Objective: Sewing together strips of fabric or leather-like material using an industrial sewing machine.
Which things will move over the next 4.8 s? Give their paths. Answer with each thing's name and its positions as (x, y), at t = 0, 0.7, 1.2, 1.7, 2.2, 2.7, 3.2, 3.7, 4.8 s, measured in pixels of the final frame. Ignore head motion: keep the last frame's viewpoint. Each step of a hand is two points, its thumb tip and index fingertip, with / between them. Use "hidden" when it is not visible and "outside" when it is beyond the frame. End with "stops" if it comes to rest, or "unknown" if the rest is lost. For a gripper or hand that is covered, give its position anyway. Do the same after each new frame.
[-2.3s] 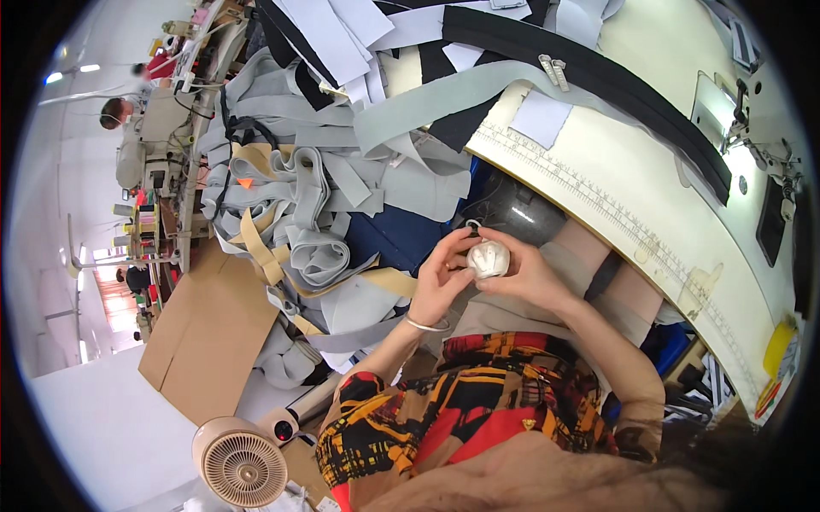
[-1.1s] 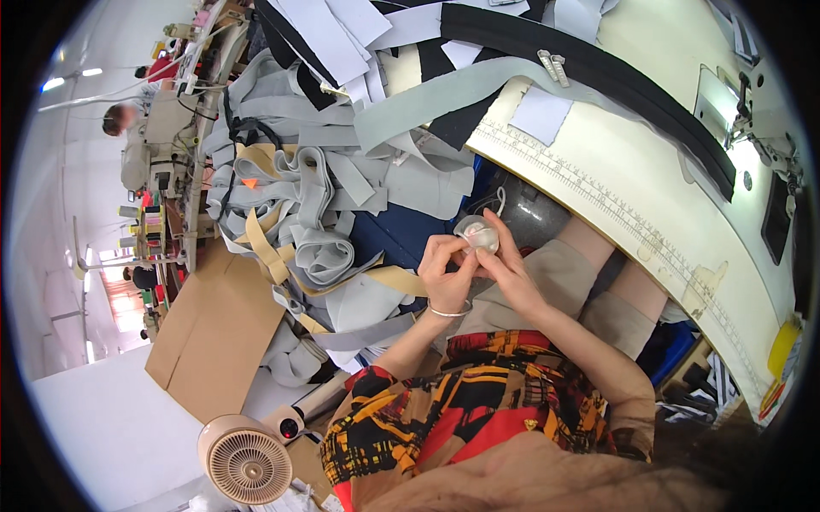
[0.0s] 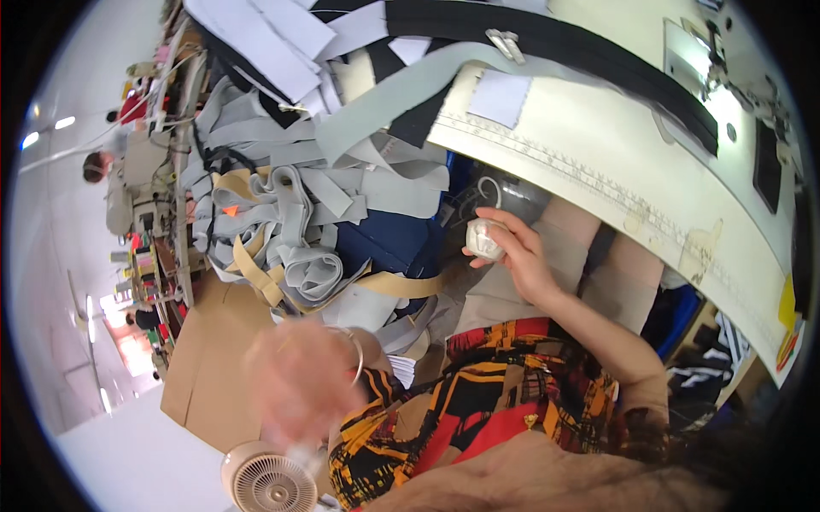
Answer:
small round earbud case: (484, 238) (491, 237) (493, 239) (404, 223) (378, 190) stops
black and grey zipper strip: (545, 45) (545, 45) (545, 45) (545, 45) (545, 45) (554, 58) (552, 60) (546, 59) (542, 66)
left hand: (290, 435)/(312, 429) outside (415, 284)/(411, 253) (411, 239)/(406, 202) (360, 208)/(367, 184) (432, 16)/(456, 1) outside outside unknown
right hand: (493, 225)/(475, 211) (495, 224)/(483, 209) (503, 221)/(483, 205) (449, 265)/(447, 226) (683, 224)/(684, 201) (687, 171)/(690, 139) (686, 168)/(689, 136) (688, 167)/(690, 137) outside

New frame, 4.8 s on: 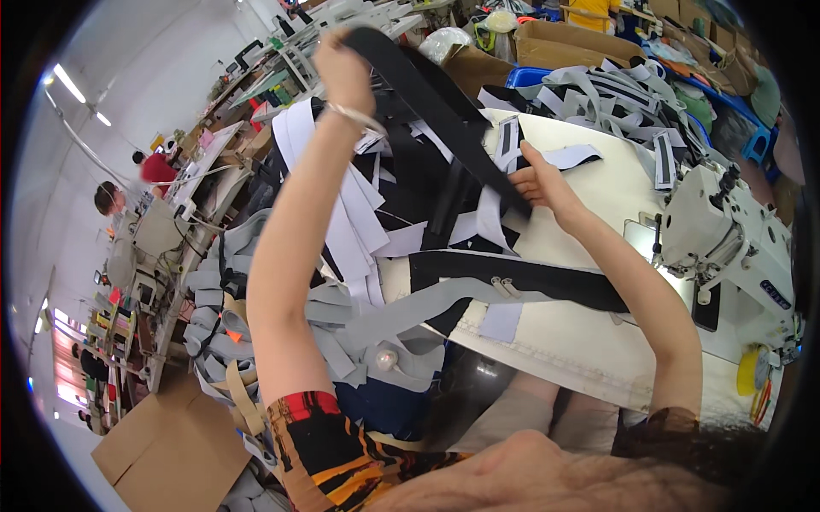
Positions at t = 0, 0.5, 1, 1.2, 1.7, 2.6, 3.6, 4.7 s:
black and grey zipper strip: (532, 282) (532, 282) (532, 282) (532, 282) (532, 282) (589, 299) (551, 249) (493, 253)
lavender strip with black reverse: (489, 218) (518, 197) (535, 111) (555, 133) (521, 223) (500, 258) (575, 301) (481, 199)
long black fabric strip: (429, 109) (365, 120) (433, 114) (433, 114) hidden hidden hidden hidden
left hand: (365, 39)/(361, 39) (325, 133)/(295, 98) (486, 138)/(490, 97) (569, 146)/(560, 129) (406, 12)/outside (591, 318)/(596, 302) (572, 217)/(583, 207) (607, 279)/(599, 269)
right hand: (521, 145)/(508, 191) (508, 140)/(514, 154) (534, 14)/(523, 27) (540, 18)/(505, 30) (625, 356)/(602, 337) (627, 320)/(631, 301) (635, 313)/(633, 312) (633, 328)/(638, 309)

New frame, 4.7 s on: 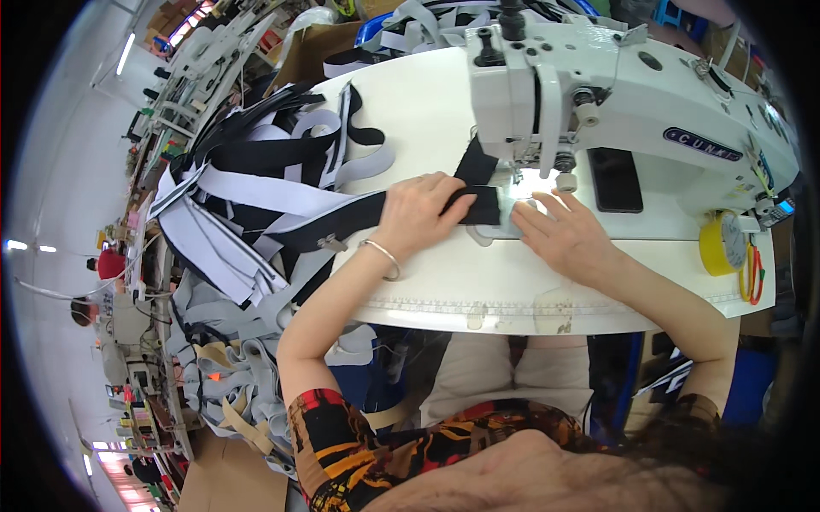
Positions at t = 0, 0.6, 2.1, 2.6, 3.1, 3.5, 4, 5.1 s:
black and grey zipper strip: (359, 218) (361, 206) (389, 216) (386, 217) (376, 215) (426, 216) (405, 212) (382, 227)
lavender strip with black reverse: (288, 196) (288, 196) (288, 196) (288, 196) (288, 196) (288, 196) (271, 92) (369, 203)
left hand: (468, 199)/(456, 192) (478, 205)/(459, 197) (486, 220)/(515, 203) (485, 218)/(514, 201) (490, 218)/(513, 200) (453, 176)/(427, 178) (230, 64)/(225, 68) (500, 230)/(516, 209)
right hand: (527, 238)/(524, 217) (531, 250)/(518, 221) (557, 242)/(543, 225) (561, 236)/(543, 219) (540, 238)/(531, 214) (539, 235)/(530, 214) (541, 230)/(531, 210) (542, 242)/(541, 226)

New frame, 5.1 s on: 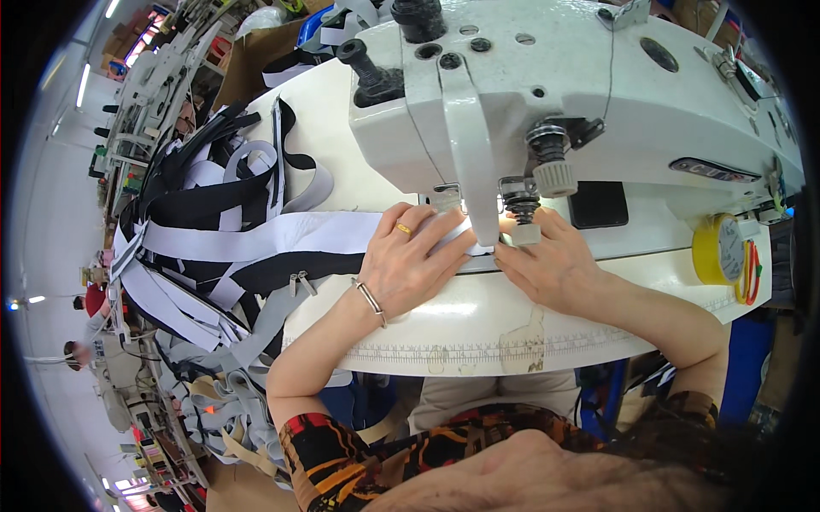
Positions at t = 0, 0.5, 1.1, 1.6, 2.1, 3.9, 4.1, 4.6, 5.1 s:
lavender strip with black reverse: (314, 234) (329, 231) (330, 227) (329, 227) (329, 227) (316, 235) (316, 231) (309, 229) (302, 226)
left hand: (457, 256)/(472, 233) (342, 366)/(343, 350) outside outside outside (460, 254)/(475, 238) (463, 250)/(479, 233) (470, 246)/(483, 230) (477, 240)/(488, 225)
right hand: (508, 264)/(504, 249) (513, 259)/(504, 243) (503, 259)/(499, 249) (503, 259)/(491, 245) (501, 261)/(492, 246) (532, 224)/(534, 207) (560, 170)/(586, 129) (561, 151)/(588, 101) (568, 135)/(590, 87)

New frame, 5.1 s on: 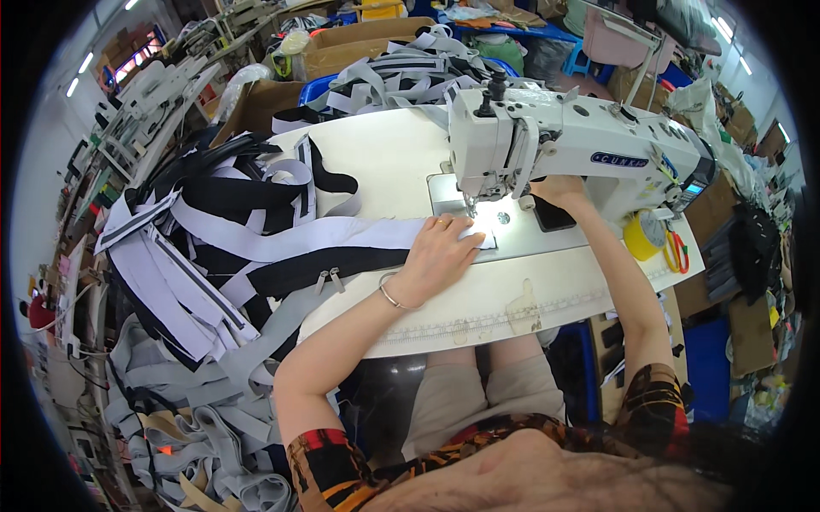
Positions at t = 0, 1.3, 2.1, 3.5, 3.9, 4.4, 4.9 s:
black and grey zipper strip: (346, 264) (347, 264) (351, 263) (324, 263) (315, 268) stops
left hand: (473, 249)/(482, 235) (473, 250)/(481, 237) (459, 255)/(476, 239) (453, 242)/(441, 228) (466, 233)/(446, 234) (453, 229)/(448, 219) (450, 227)/(443, 213)
right hand: (524, 185)/(539, 151) (527, 185)/(540, 152) (550, 213)/(553, 193) (496, 258)/(489, 247) (496, 258)/(488, 246) (497, 252)/(493, 243) (495, 249)/(491, 240)

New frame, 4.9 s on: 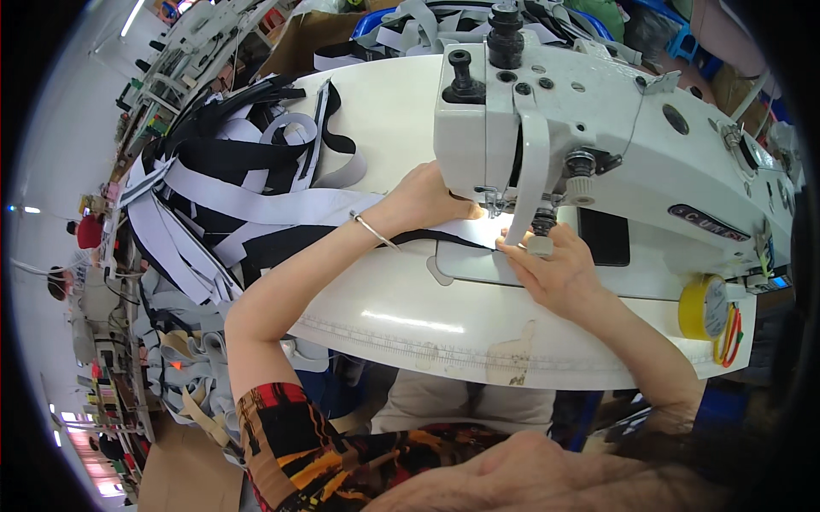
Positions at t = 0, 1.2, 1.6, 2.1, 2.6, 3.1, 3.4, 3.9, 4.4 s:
black and grey zipper strip: (297, 243) (322, 231) (324, 227) (323, 225) (327, 226) (330, 217) (328, 223) stops
lavender strip with black reverse: (320, 206) (328, 194) (329, 190) (328, 188) (328, 188) (325, 179) (312, 185) (324, 179) (324, 179)
left hand: (471, 216)/(469, 195) (469, 226)/(479, 220) (467, 225)/(479, 218) (466, 232)/(478, 227) (464, 229)/(478, 225) (469, 215)/(481, 211) (476, 213)/(484, 209) (292, 280)/(284, 269) (305, 288)/(308, 279)
right hand: (517, 261)/(512, 250) (555, 222)/(559, 204) (558, 210)/(565, 194) (555, 205)/(565, 193) (509, 252)/(512, 238) (517, 240)/(518, 224) (524, 242)/(515, 218) (528, 233)/(521, 210) (408, 414)/(396, 404)

